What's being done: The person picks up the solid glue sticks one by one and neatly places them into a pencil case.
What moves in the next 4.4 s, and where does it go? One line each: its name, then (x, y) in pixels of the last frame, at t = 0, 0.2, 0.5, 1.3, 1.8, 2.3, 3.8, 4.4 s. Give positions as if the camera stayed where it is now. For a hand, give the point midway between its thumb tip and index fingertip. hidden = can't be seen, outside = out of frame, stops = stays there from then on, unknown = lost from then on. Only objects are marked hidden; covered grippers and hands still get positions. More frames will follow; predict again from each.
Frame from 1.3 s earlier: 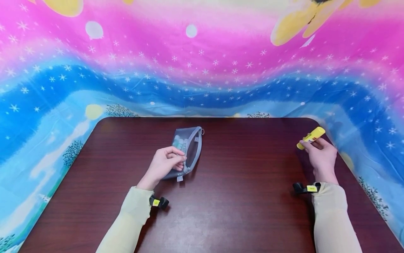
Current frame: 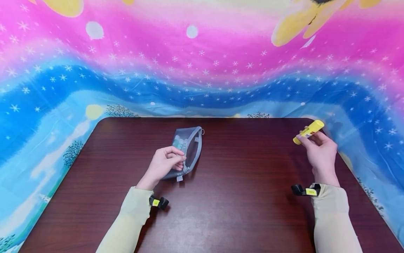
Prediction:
yellow glue stick: (309, 132) (307, 131) (305, 131) (299, 129) (294, 130) (288, 131) (263, 140) (253, 135)
right hand: (304, 131) (303, 130) (301, 130) (294, 130) (289, 130) (284, 131) (260, 142) (252, 137)

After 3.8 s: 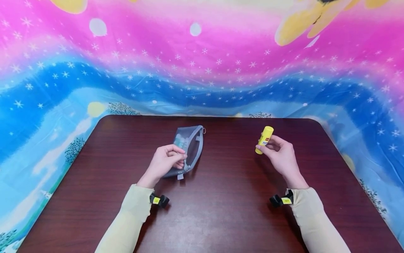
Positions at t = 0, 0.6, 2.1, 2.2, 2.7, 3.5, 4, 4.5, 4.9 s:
yellow glue stick: (264, 140) (255, 134) (226, 139) (226, 139) (219, 138) (208, 139) (205, 142) (202, 145) (191, 148)
right hand: (262, 142) (254, 137) (226, 141) (225, 142) (219, 139) (208, 140) (206, 141) stops

